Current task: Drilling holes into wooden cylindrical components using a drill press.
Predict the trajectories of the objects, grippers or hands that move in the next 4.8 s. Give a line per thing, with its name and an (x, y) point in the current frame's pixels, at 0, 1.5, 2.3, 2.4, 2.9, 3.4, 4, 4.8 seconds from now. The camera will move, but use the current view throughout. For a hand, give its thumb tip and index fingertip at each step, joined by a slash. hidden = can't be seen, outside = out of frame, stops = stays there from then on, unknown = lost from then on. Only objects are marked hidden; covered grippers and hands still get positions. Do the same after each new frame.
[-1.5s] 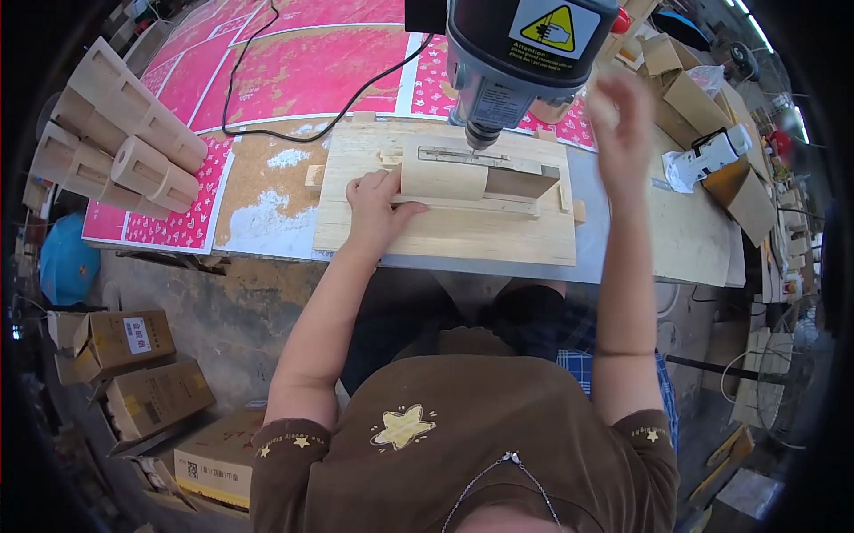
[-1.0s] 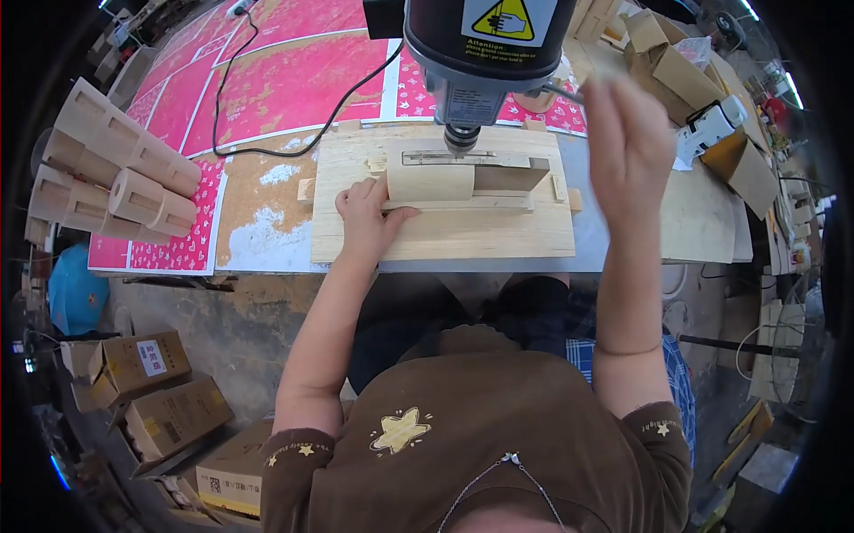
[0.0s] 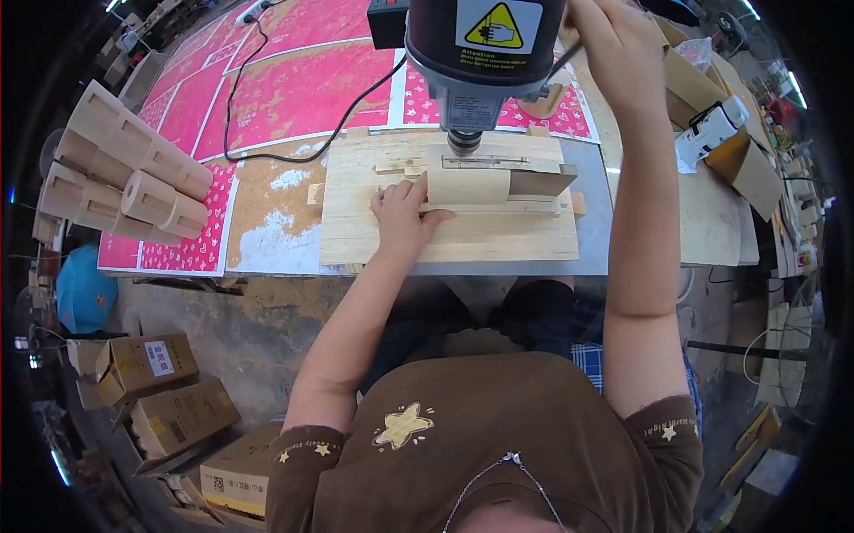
slotted wooden cylinder: (468, 181) (391, 199) (127, 187) (115, 178) (104, 180) stops
slotted wooden cylinder: (542, 103) (542, 103) (542, 103) (542, 103) (542, 103) (542, 103) (608, 61) (372, 230)
wooden sliding jig: (520, 193) (471, 216) (460, 235) (462, 237) (482, 230) (490, 224) (490, 224) (481, 226)
drill press lever with red knob: (591, 33) (575, 4) stops
left hand: (449, 215)/(428, 175) (363, 221)/(358, 201) (125, 190)/(113, 194) (111, 175)/(98, 181) (123, 158)/(116, 157) (396, 260)/(393, 250) (343, 242)/(323, 216) (346, 232)/(320, 200)
right hand: outside/(578, 19) (530, 205)/(534, 183) (515, 234)/(514, 209) (519, 235)/(518, 211) (540, 235)/(539, 212) (554, 101)/(564, 67) (611, 75)/(653, 51) (523, 237)/(546, 180)

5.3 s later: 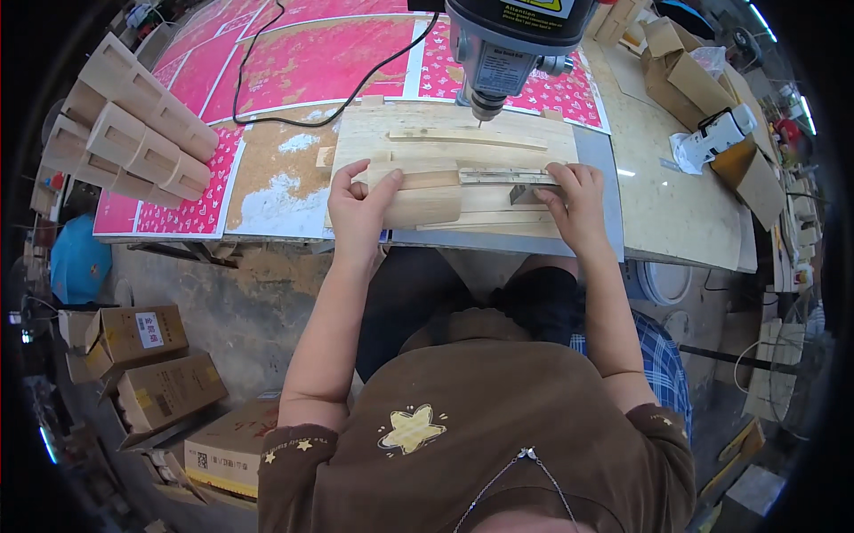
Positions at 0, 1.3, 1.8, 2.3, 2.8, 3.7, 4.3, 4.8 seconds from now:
slotted wooden cylinder: (415, 195) (453, 151) (454, 152) (452, 152) (476, 156) (481, 153) (480, 157) (373, 174)
wooden sliding jig: (491, 201) (504, 169) (508, 170) (506, 170) (527, 176) (527, 174) (527, 173) (489, 193)
drill press lever with red knob: outside outside (616, 3) (562, 136) outside (575, 137) outside outside
left hand: (398, 173)/(371, 162) (430, 190)/(419, 150) (427, 190)/(421, 154) (425, 183)/(418, 158) (446, 186)/(438, 156) (452, 186)/(445, 155) (450, 180)/(447, 159) (356, 181)/(348, 185)
right hand: (542, 191)/(549, 168) (519, 154)/(526, 125) outside (544, 140)/(543, 132) outside (560, 133)/(557, 134) (534, 146)/(552, 110) (538, 187)/(541, 164)

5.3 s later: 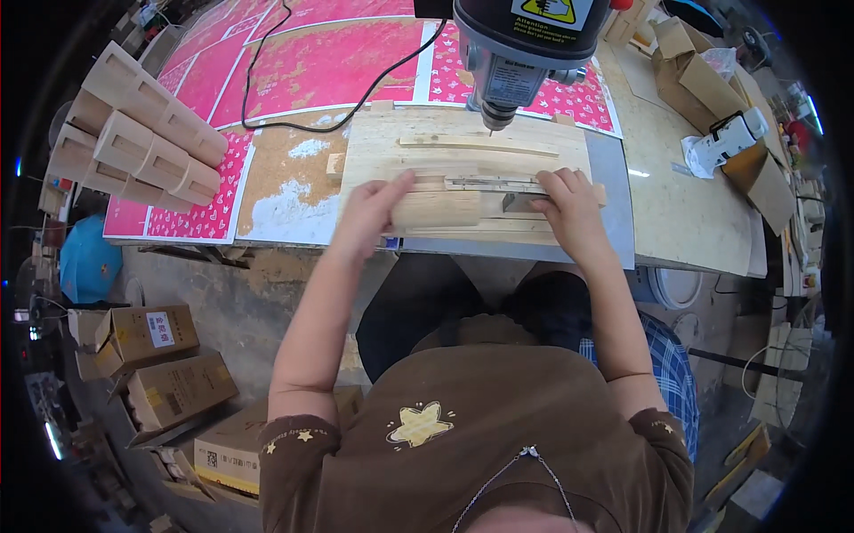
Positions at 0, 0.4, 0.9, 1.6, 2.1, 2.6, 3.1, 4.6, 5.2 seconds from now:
slotted wooden cylinder: (435, 201) (479, 169) (463, 159) (462, 158) (475, 160) (490, 160) (491, 160) (491, 182) (463, 159)
wooden sliding jig: (496, 211) (528, 188) (517, 176) (518, 174) (528, 176) (545, 176) (543, 176) (538, 203) (516, 176)
drill press lever with red knob: (621, 4) (621, 4) (621, 4) (585, 149) (642, 44) (597, 136) (643, 71) outside outside
left hand: (407, 172)/(406, 199) (458, 198)/(434, 170) (441, 196)/(430, 162) (439, 193)/(429, 161) (447, 196)/(437, 158) (464, 193)/(455, 156) (464, 193)/(455, 165) (460, 186)/(443, 181) (442, 194)/(428, 159)
right hand: (537, 203)/(541, 179) (540, 179)/(544, 156) (560, 121)/(581, 93) (569, 150)/(565, 146) (630, 16)/(624, 20) (587, 134)/(584, 141) (619, 43)/(619, 44) (551, 191)/(557, 168) (556, 129)/(570, 101)

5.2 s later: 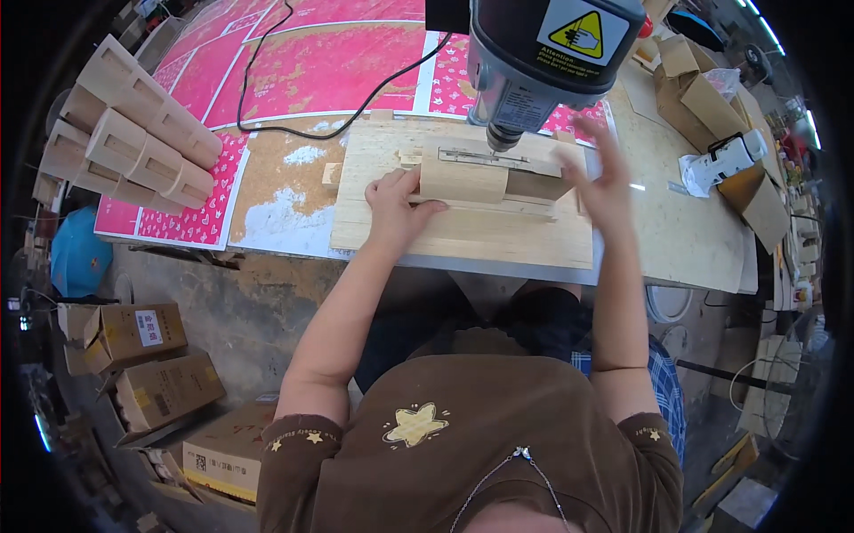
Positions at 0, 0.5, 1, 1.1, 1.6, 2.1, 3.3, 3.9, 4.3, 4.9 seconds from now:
slotted wooden cylinder: (464, 173) (469, 172) (468, 171) (467, 172) (495, 175) (499, 175) (231, 176) (89, 110) (87, 112) (76, 133)
wooden sliding jig: (516, 193) (523, 191) (523, 190) (520, 191) (546, 196) (544, 194) (490, 238) (481, 239) (480, 238) (470, 215)
drill press lever with red knob: (645, 27) (666, 96) (584, 173) (599, 175) (661, 79) (587, 177) (641, 23) stops
left hand: (441, 208)/(429, 171) (443, 203)/(436, 179) (444, 204)/(436, 177) (443, 204)/(434, 176) (469, 209)/(458, 171) (473, 208)/(465, 170) (218, 204)/(203, 177) (89, 101)/(76, 102) (83, 103)/(73, 104) (426, 243)/(416, 203)
right hand: (562, 151)/(579, 123) (656, 63)/(649, 68) (567, 175)/(564, 170) (587, 172)/(581, 170) (647, 43)/(636, 55) (571, 178)/(567, 172) (540, 242)/(542, 218) (537, 243)/(538, 221) (536, 243)/(537, 221) (520, 213)/(524, 191)

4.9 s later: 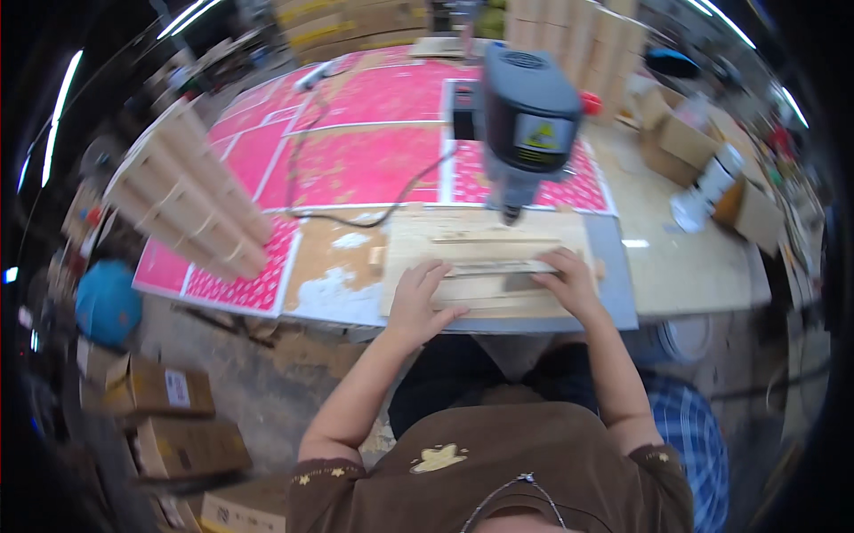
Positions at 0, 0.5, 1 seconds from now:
wooden sliding jig: (496, 285) (499, 283) (484, 307)
left hand: (462, 308)/(453, 276) (482, 318)/(476, 274) (470, 330)/(460, 304)
right hand: (536, 279)/(538, 260) (605, 292)/(613, 273) (652, 228)/(651, 222)

